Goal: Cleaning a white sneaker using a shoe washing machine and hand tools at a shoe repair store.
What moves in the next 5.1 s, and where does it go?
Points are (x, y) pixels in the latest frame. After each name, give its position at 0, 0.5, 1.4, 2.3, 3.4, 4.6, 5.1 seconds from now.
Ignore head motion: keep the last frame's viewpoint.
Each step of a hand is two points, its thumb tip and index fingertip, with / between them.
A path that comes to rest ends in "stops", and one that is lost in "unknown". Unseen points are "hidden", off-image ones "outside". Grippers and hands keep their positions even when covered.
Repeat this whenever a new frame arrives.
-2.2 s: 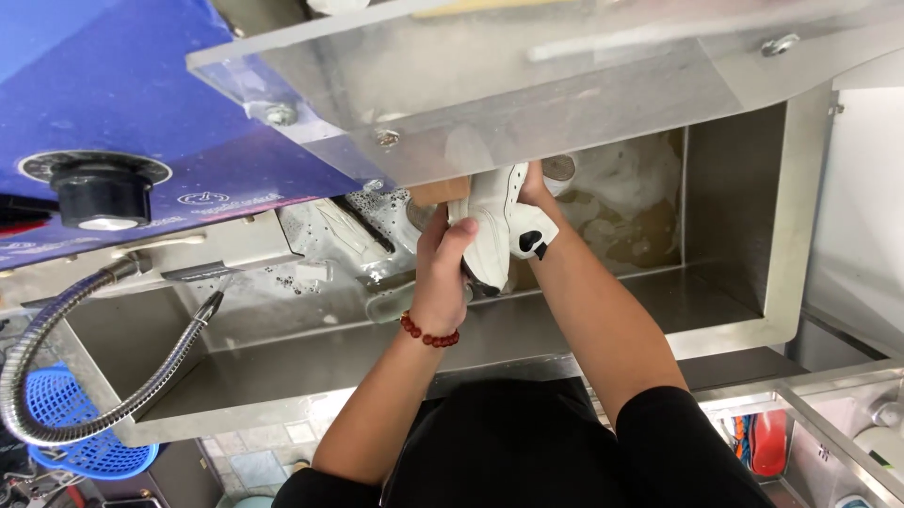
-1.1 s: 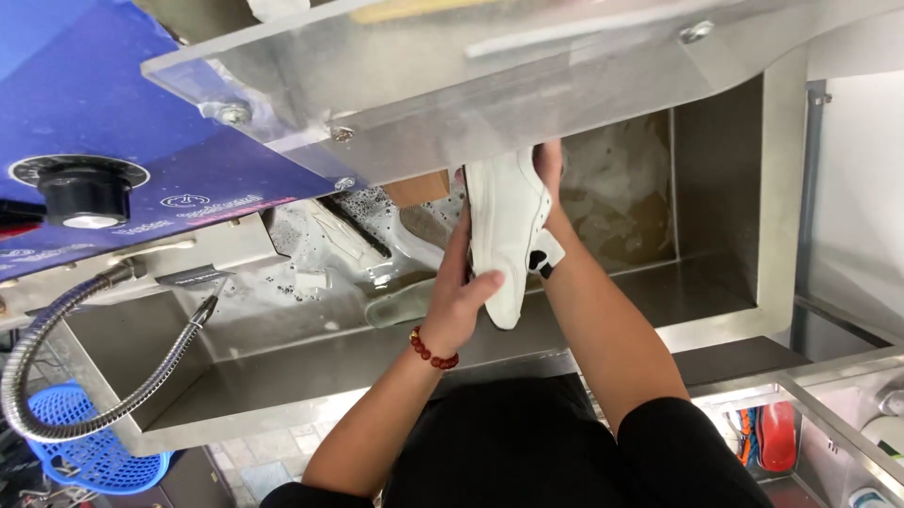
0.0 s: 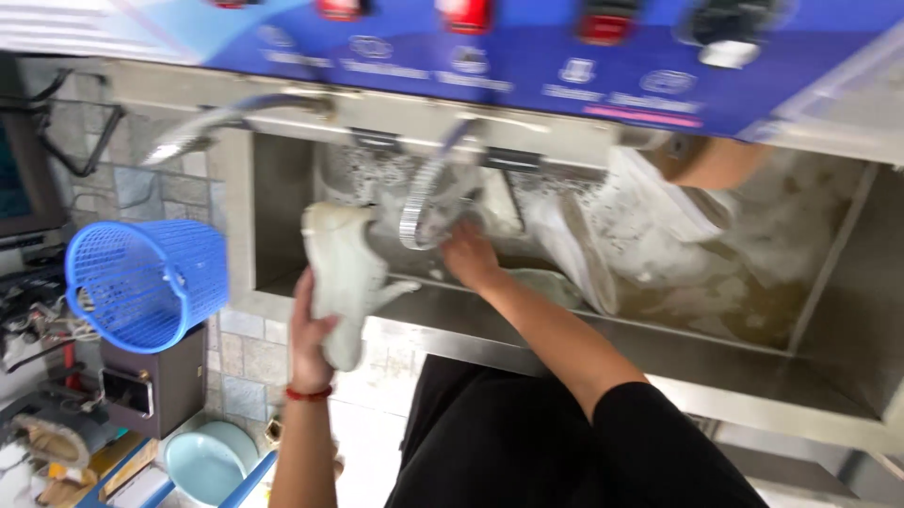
white sneaker with black-patterned sole: (343, 279) (361, 251) (348, 267) (352, 286) (349, 333) (344, 355) (331, 345)
small white sponge: (464, 228) (472, 239) hidden (371, 249) (308, 315) (314, 344) (346, 320)
left hand: (331, 320)/(315, 268) (338, 305)/(332, 232) (344, 316)/(341, 246) (336, 323)/(335, 258) (319, 349)/(351, 291) (314, 369)/(349, 314) (294, 365)/(334, 304)
right hand: (443, 255)/(434, 233) (463, 241)/(475, 228) (344, 291)/(337, 284) (373, 252)/(359, 249) (335, 341)/(303, 317) (325, 364)/(293, 353) (363, 349)/(328, 324)

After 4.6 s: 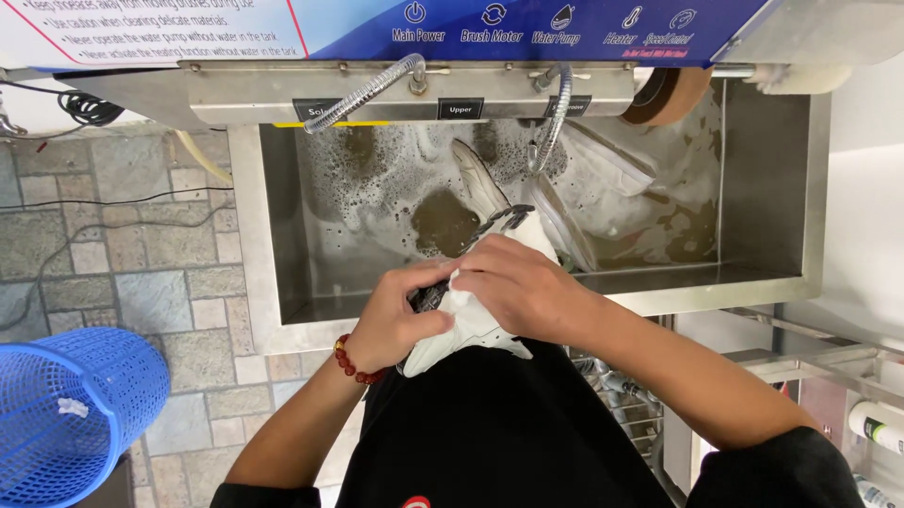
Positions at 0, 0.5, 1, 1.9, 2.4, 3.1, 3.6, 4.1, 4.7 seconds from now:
white sneaker with black-patterned sole: (469, 299) (462, 288) (480, 282) (465, 288) (463, 291) (467, 286) (499, 277) (497, 283) (461, 261)
small white sponge: (459, 281) (496, 240) (536, 196) (527, 209) (523, 215) (537, 199) (532, 212) (488, 290) (549, 203)
left hand: (446, 320)/(459, 265) (434, 315)/(451, 253) (440, 323)/(455, 257) (427, 322)/(448, 260) (405, 329)/(436, 268) (406, 326)/(431, 263) (470, 316)/(489, 212) (487, 296)/(497, 204) (429, 262)/(462, 202)
right hand: (476, 295)/(460, 280) (512, 265)/(493, 239) (557, 205)/(561, 193) (499, 262)/(489, 245) (533, 237)/(529, 217) (558, 203)/(554, 191) (548, 230)/(556, 212) (526, 297)/(523, 280) (559, 216)/(562, 196)

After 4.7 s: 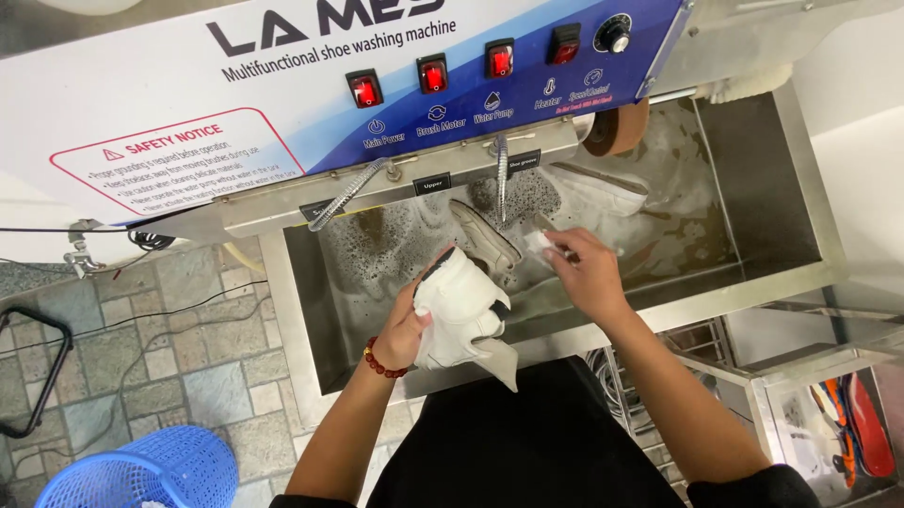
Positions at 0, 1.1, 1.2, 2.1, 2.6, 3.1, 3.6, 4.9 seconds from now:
white sneaker with black-patterned sole: (459, 310) (457, 298) (487, 312) (739, 432) (758, 441) (710, 411) (723, 418) (848, 460)
small white sponge: (538, 243) (566, 296) (566, 296) hidden hidden hidden hidden hidden
left hand: (429, 317)/(454, 259) (426, 265)/(467, 262) (469, 281)/(505, 283) (756, 411)/(728, 385) (721, 410)/(696, 382) (722, 401)/(714, 381) (744, 431)/(747, 416) (829, 420)/(789, 423)
right hand: (548, 253)/(547, 234) (655, 378)/(661, 361) (661, 398)/(663, 391) outside (811, 497)/(830, 494) (700, 441)/(705, 428) (729, 438)/(724, 439) outside

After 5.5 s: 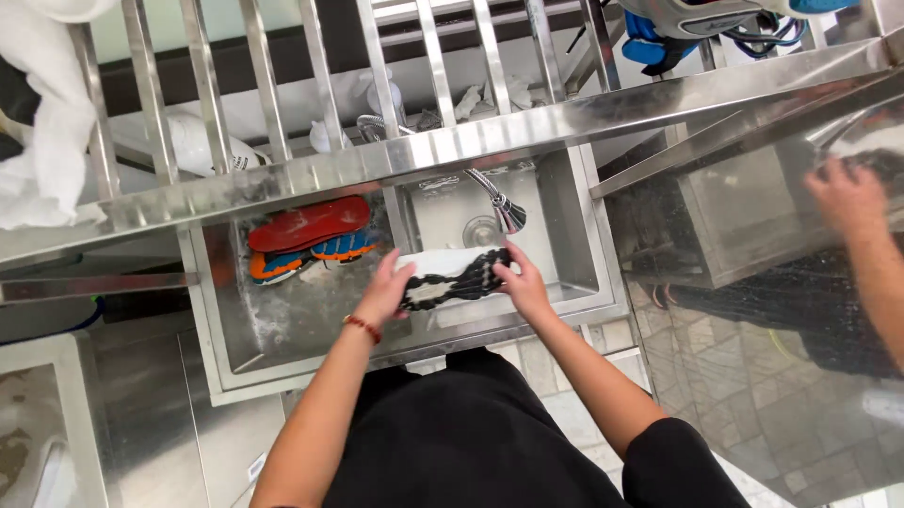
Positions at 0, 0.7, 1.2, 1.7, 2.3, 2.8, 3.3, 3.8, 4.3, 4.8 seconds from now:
white sneaker with black-patterned sole: (452, 278) (476, 255) (496, 257) (498, 263) (475, 242) (487, 246) (475, 238) (429, 273) (325, 291) (373, 293)
left hand: (411, 265)/(398, 250) (437, 286)/(430, 276) (383, 308)/(383, 300) (381, 308)/(385, 310) (355, 320)/(357, 322) (330, 346)/(330, 341) (328, 326)/(327, 320) (284, 333)/(279, 331) (304, 361)/(292, 348) (306, 360)/(297, 351)
right hand: (496, 267)/(503, 238) (484, 275)/(495, 256) (492, 230)/(505, 219) (497, 230)/(506, 231) (480, 264)/(483, 218) (478, 246)/(492, 231) (474, 260)/(485, 222) (434, 297)/(438, 255) (325, 314)/(322, 282) (377, 291)/(391, 288)

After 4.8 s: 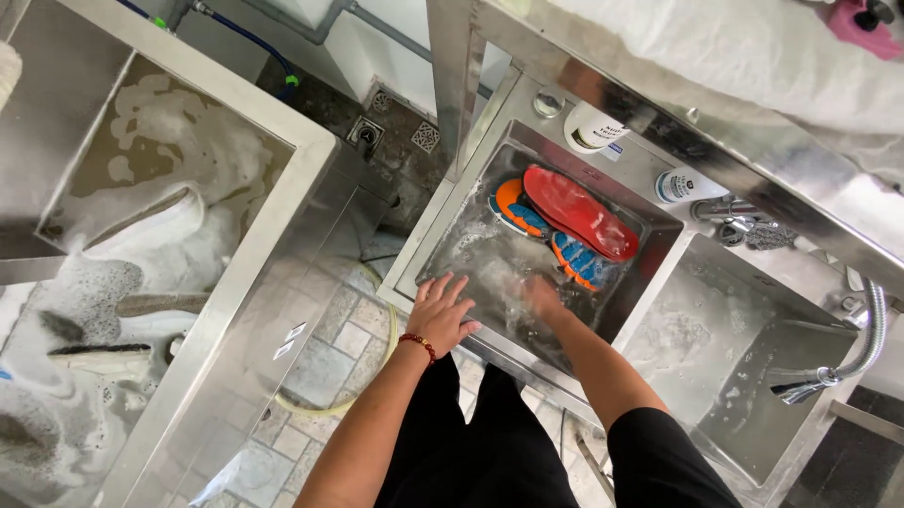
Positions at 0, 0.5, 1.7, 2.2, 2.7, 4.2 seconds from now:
white sneaker with black-patterned sole: (508, 282) (518, 269) (564, 259) (605, 304) (686, 354) (675, 319)
left hand: (477, 325)/(469, 307) (475, 322)/(469, 301) (474, 325)/(472, 277) (471, 323)/(468, 281) (463, 315)/(470, 300) (489, 337)/(479, 301)
right hand: (517, 285)/(524, 290) (516, 273)/(526, 261) (566, 292)/(579, 234) (604, 343)/(633, 272) (693, 361)/(720, 342) (662, 335)/(683, 326)

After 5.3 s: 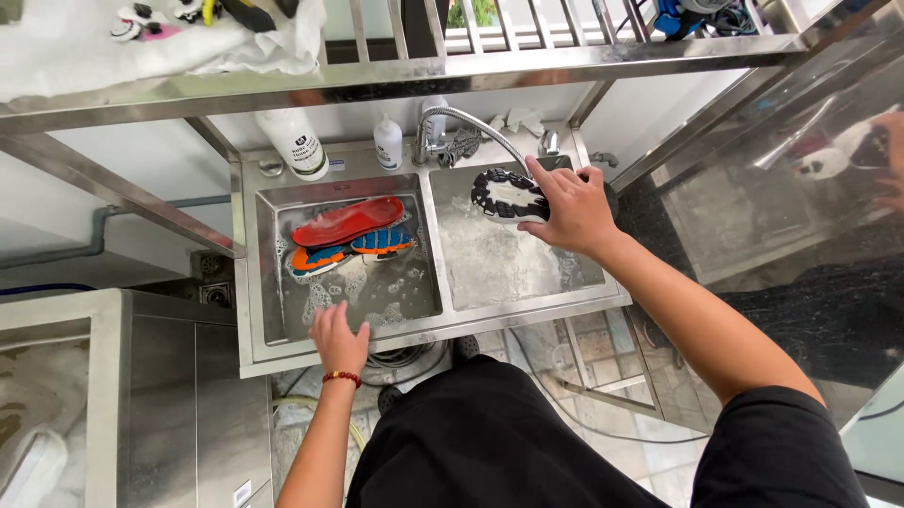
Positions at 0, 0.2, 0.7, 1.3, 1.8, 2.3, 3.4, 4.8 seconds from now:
white sneaker with black-patterned sole: (513, 198) (510, 198) (508, 191) (458, 182) (454, 180) (446, 171) (474, 147) outside
left hand: (368, 323)/(343, 302) (392, 276)/(383, 280) (484, 230)/(474, 173) (420, 212)/(441, 207) (400, 192)/(444, 203) (422, 193)/(421, 194) (461, 196)/(424, 149) outside
right hand: (522, 231)/(530, 156) (522, 232)/(529, 158) (537, 221)/(554, 147) (516, 193)/(508, 162) (506, 140)/(497, 145) (506, 191)/(509, 150) (499, 189)/(511, 140) outside

